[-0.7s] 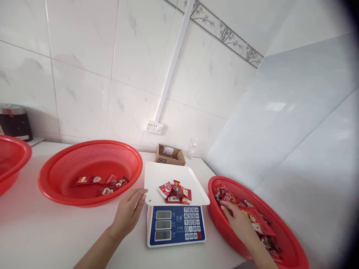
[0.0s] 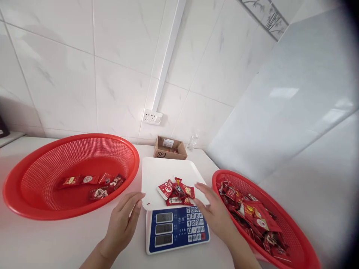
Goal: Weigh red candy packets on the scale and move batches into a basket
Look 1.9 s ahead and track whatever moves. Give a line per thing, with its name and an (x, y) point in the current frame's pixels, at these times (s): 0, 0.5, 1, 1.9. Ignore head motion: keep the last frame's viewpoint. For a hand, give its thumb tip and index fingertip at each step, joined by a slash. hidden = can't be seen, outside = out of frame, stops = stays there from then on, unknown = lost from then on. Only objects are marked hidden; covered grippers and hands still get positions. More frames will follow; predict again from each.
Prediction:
left hand: (139, 202)/(145, 196) (163, 195)/(165, 182) (184, 201)/(180, 183) (182, 201)/(178, 181)
right hand: (198, 198)/(195, 187) (188, 194)/(184, 183) (191, 201)/(186, 189) (195, 195)/(193, 179)

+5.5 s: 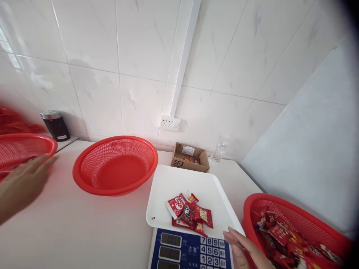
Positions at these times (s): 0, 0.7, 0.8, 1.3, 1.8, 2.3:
red and white KitKat packet: (177, 205) (177, 205) (177, 205) (178, 194) (169, 195) (172, 191)
red candy bar with white label: (182, 223) (182, 223) (182, 223) (182, 223) (182, 223) (175, 211)
handful of small red candy packets: (195, 213) (188, 213) (184, 213) (195, 195) (152, 168) (83, 209)

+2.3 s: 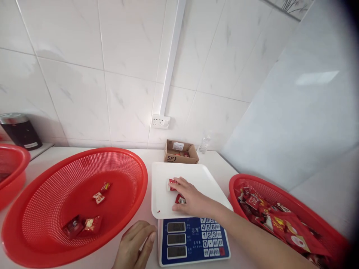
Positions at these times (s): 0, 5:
right hand: (172, 206)/(168, 183) (254, 227)/(253, 207)

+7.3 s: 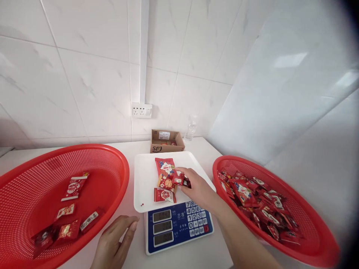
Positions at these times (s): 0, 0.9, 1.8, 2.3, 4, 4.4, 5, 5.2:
tiny red candy packet: (177, 179) (181, 195) stops
left hand: (135, 225)/(139, 223) (135, 226)/(139, 225) (133, 215)/(133, 213) (132, 210)/(129, 205) (132, 212)/(132, 204) (133, 209)/(134, 199) (133, 210)/(132, 199) (134, 210)/(135, 201)
right hand: (181, 185)/(174, 169) (189, 183)/(186, 172) (221, 226)/(217, 217) (222, 224)/(214, 218) (218, 227)/(211, 223) unknown

